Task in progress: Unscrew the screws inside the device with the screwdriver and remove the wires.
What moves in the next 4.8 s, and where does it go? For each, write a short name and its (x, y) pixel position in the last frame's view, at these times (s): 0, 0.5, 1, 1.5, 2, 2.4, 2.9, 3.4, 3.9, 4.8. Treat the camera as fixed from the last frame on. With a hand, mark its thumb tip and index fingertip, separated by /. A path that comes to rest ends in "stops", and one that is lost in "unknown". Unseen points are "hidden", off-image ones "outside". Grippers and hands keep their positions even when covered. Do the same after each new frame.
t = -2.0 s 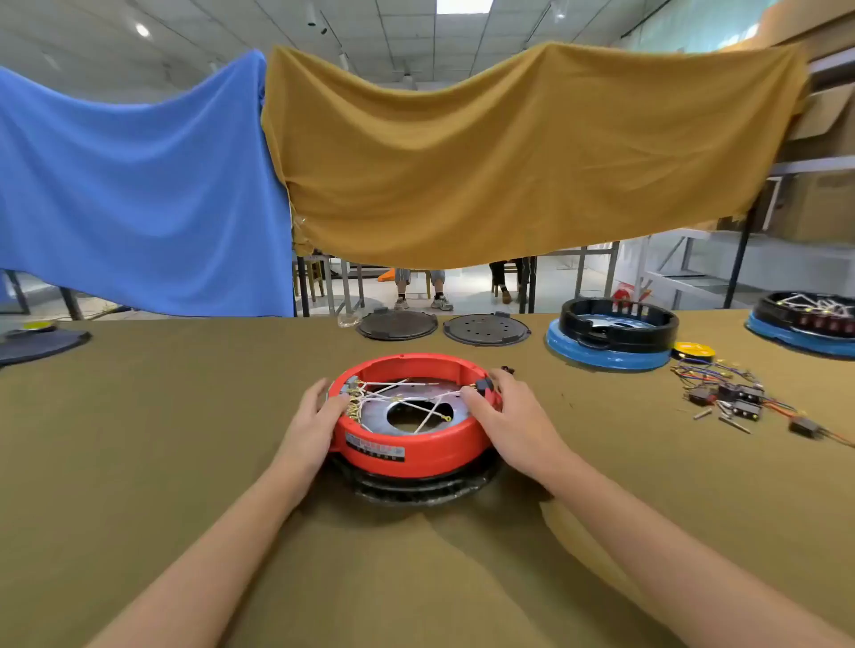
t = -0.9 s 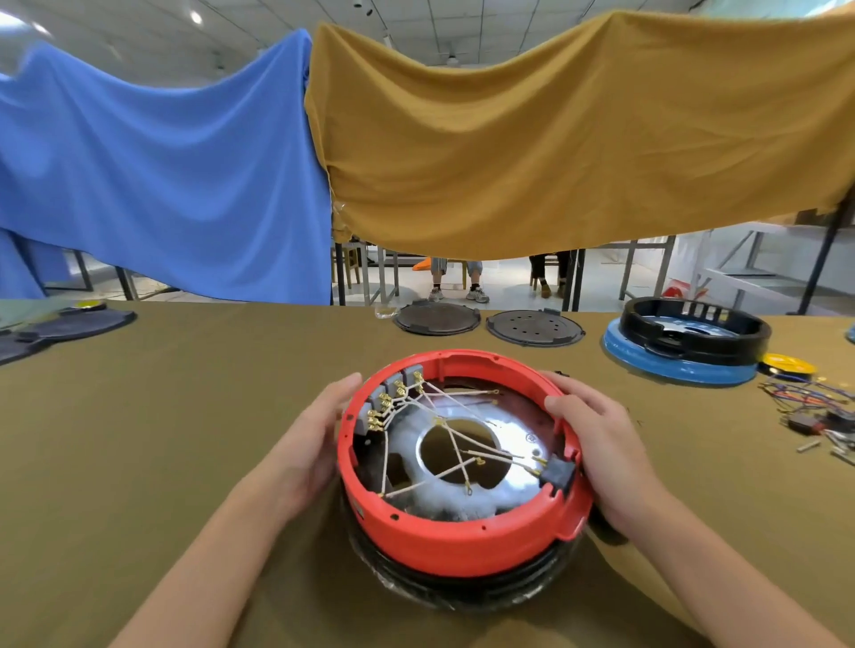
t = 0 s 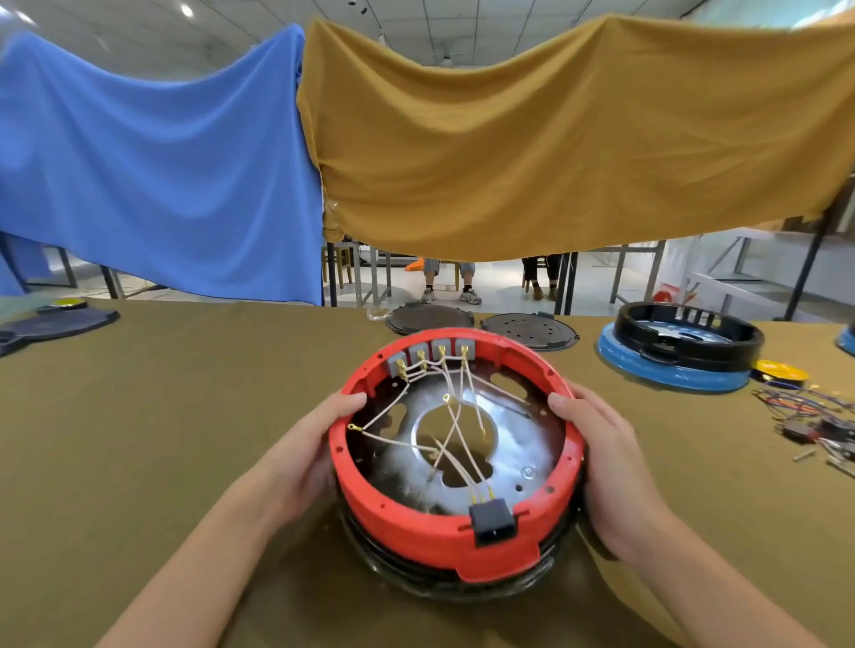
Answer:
round red and black device base: (457, 454) (440, 459) (453, 510) (457, 515) (445, 478) stops
thin silver screwdriver: hidden hidden hidden hidden hidden hidden hidden hidden (492, 365) (454, 355)
left hand: (367, 402)/(392, 403) (353, 395)/(383, 410) (380, 407)/(415, 425) (378, 415)/(399, 406) (389, 403)/(407, 396) (400, 406)/(411, 398) (393, 401)/(410, 391) (381, 400)/(395, 389) (384, 412)/(407, 389) (448, 412)/(415, 400)
right hand: (548, 398)/(527, 381) (554, 368)/(505, 388) (535, 461)/(518, 419) (502, 427)/(497, 410) (430, 400)/(439, 404) (428, 404)/(437, 404) (480, 331)/(482, 347) (567, 449)/(588, 457) (494, 364)/(494, 367) (445, 338)/(446, 334)

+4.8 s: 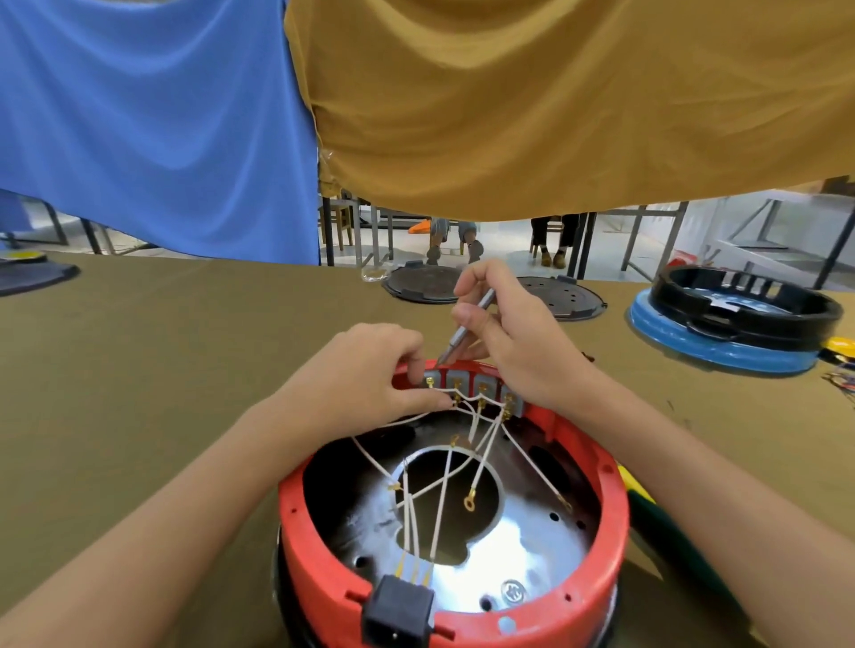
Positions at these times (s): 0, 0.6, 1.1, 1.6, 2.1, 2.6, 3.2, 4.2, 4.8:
thin silver screwdriver: (466, 326) (451, 334) (452, 325) (450, 319) (448, 328) (447, 331) (443, 334) (452, 326) (454, 325)
left hand: (456, 400)/(414, 382) (443, 397)/(412, 379) (443, 397)/(429, 389) (436, 395)/(437, 398) (439, 398)/(439, 390) (433, 398)/(409, 372) (450, 396)/(428, 399) (444, 397)/(437, 390) (445, 395)/(441, 398)
right hand: (455, 302)/(456, 297) (431, 322)/(436, 305) (429, 314)/(446, 312) (426, 303)/(445, 307) (425, 315)/(443, 311) (426, 315)/(444, 308) (420, 322)/(439, 314) (435, 305)/(453, 305) (438, 304)/(456, 304)

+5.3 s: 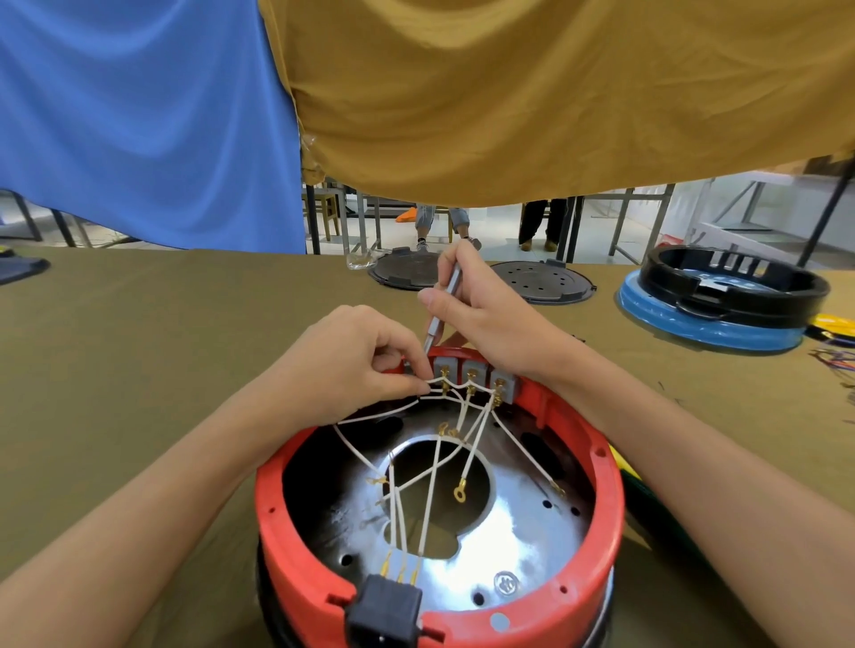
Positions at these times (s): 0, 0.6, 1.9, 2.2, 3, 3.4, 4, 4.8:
thin silver screwdriver: (444, 306) (441, 304) (468, 312) (465, 317) stops
left hand: (435, 382)/(429, 385) (436, 391)/(435, 379) (436, 399)/(422, 398) stops
right hand: (424, 288)/(443, 287) (421, 289)/(439, 287) (446, 317)/(473, 293) (442, 314)/(467, 294) (433, 316)/(455, 295) (436, 317)/(458, 296) (435, 316)/(455, 296) (440, 316)/(462, 300)

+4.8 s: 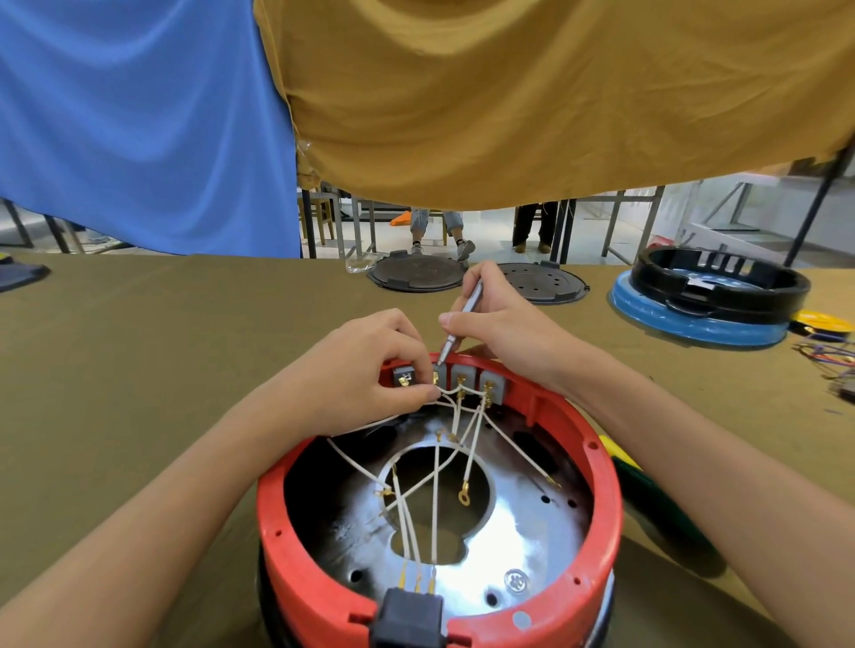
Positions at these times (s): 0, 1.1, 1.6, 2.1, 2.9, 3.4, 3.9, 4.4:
right hand: (440, 315)/(461, 300) (436, 306)/(453, 289) (433, 309)/(451, 292) (435, 308)/(453, 288) (422, 325)/(446, 289) (434, 315)/(452, 292) (434, 313)/(445, 287) (439, 318)/(451, 292)

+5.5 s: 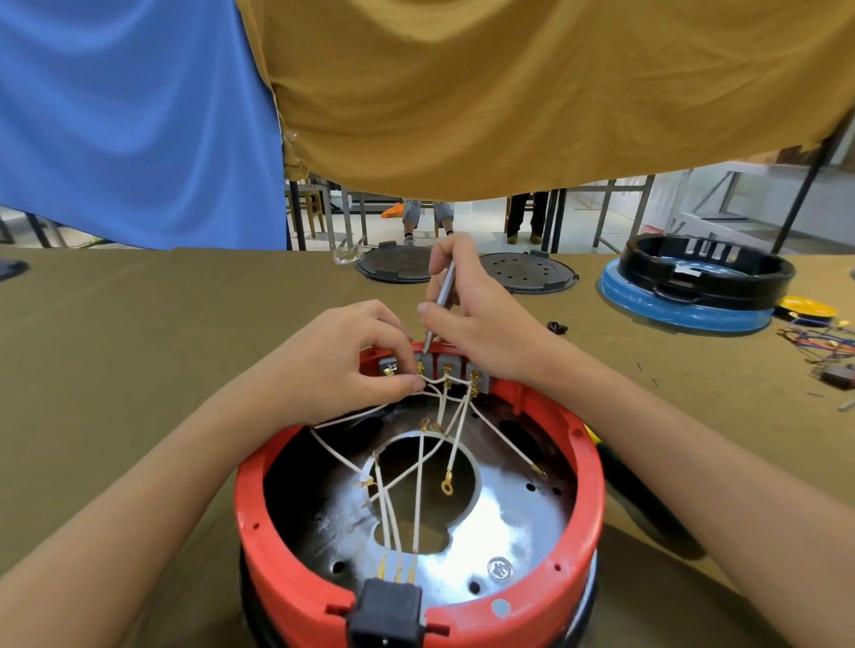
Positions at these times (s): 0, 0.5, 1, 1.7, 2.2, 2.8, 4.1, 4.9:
thin silver screwdriver: (438, 306) (430, 308) (432, 310) (432, 311) (440, 305) (455, 312) (439, 309) (443, 311)
right hand: (425, 302)/(432, 275) (420, 313)/(419, 281) (424, 311)/(423, 280) (422, 317)/(421, 285) (428, 301)/(431, 272) (427, 301)/(447, 270) (411, 309)/(423, 277) (422, 314)/(444, 288)

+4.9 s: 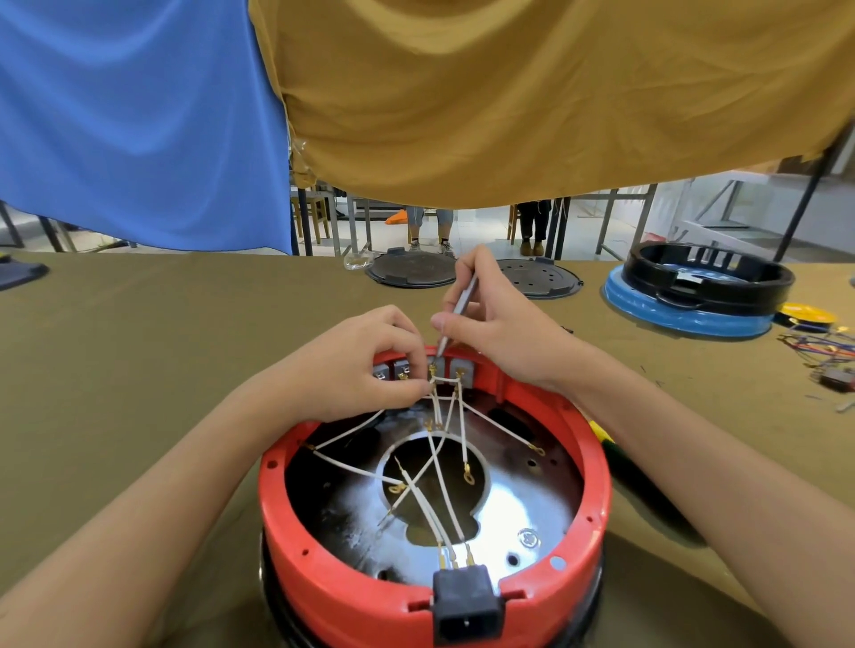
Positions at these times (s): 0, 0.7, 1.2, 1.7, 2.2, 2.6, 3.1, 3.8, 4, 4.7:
thin silver screwdriver: (457, 314) (448, 320) (437, 331) (451, 315) stops
right hand: (437, 316)/(458, 292) (421, 325)/(439, 307) (418, 334)/(430, 320) (432, 315)/(452, 289) (432, 313)/(454, 288) (432, 311)/(454, 289) (431, 313)/(452, 290) (434, 306)/(455, 286) (429, 310)/(447, 288) (432, 318)/(453, 293)

